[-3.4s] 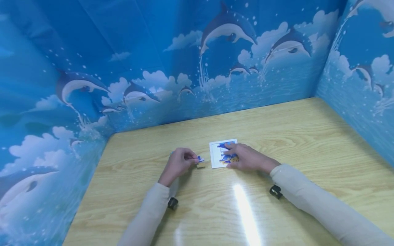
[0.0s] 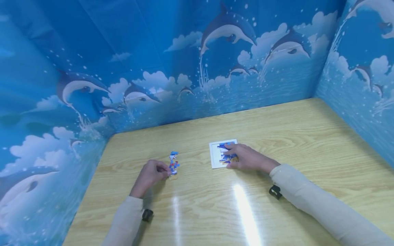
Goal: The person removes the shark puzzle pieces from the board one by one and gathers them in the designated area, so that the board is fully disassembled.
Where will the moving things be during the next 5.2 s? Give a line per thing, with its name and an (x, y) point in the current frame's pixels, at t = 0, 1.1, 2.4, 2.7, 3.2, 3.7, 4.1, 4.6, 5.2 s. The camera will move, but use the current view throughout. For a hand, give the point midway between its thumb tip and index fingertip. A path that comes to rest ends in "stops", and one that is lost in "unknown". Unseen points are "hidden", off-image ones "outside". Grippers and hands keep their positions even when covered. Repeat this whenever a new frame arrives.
left hand: (169, 174) (179, 166) (212, 149) (217, 150) (219, 151) (219, 150) (219, 150) (218, 148) (216, 147)

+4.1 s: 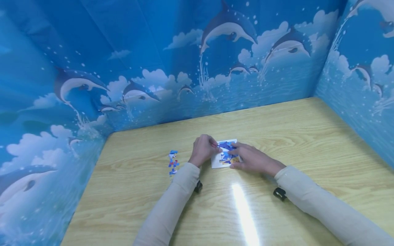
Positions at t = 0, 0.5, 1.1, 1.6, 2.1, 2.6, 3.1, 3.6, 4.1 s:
dark blue shark-back puzzle piece: (223, 146) (224, 145) (222, 144) (213, 147) (201, 149) (191, 150) (186, 152) stops
left hand: (219, 149) (218, 147) (216, 146) (206, 148) (195, 149) (185, 151) (179, 153) stops

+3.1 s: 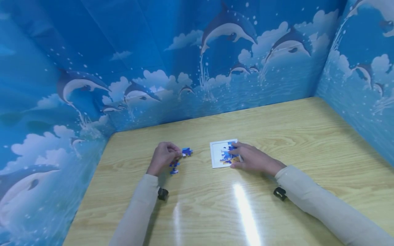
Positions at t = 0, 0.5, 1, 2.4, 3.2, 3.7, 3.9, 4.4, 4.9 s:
left hand: (180, 153) (179, 154) (181, 154) (202, 150) (221, 154) stops

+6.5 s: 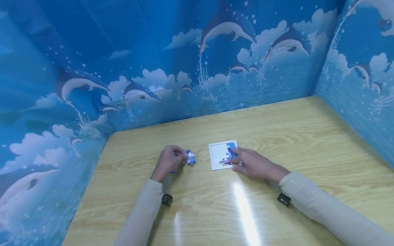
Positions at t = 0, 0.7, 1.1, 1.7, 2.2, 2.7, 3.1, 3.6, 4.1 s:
left hand: (186, 156) (181, 159) (183, 160) (184, 159) (201, 156) (216, 158) (222, 160) stops

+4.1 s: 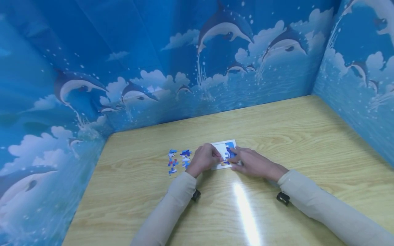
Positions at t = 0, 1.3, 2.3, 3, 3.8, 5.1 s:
blue and orange edge puzzle piece: (225, 163) (223, 162) (198, 166) (189, 170) (187, 172) (185, 173)
left hand: (221, 160) (218, 160) (193, 164) (184, 169) (183, 171) (210, 152)

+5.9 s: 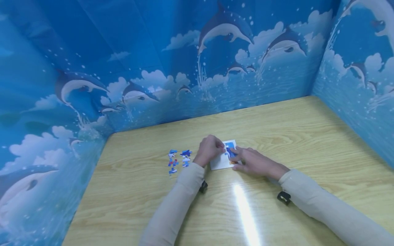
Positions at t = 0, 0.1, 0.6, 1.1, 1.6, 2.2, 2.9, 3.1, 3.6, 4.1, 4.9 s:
sky blue corner puzzle piece: (230, 145) (230, 145) (230, 145) (230, 145) (230, 144) (227, 144) (212, 145) (207, 146) (200, 150) stops
left hand: (224, 149) (225, 150) (227, 149) (227, 149) (227, 149) (225, 148) (209, 149) (205, 149) (197, 153) (195, 155) (198, 153)

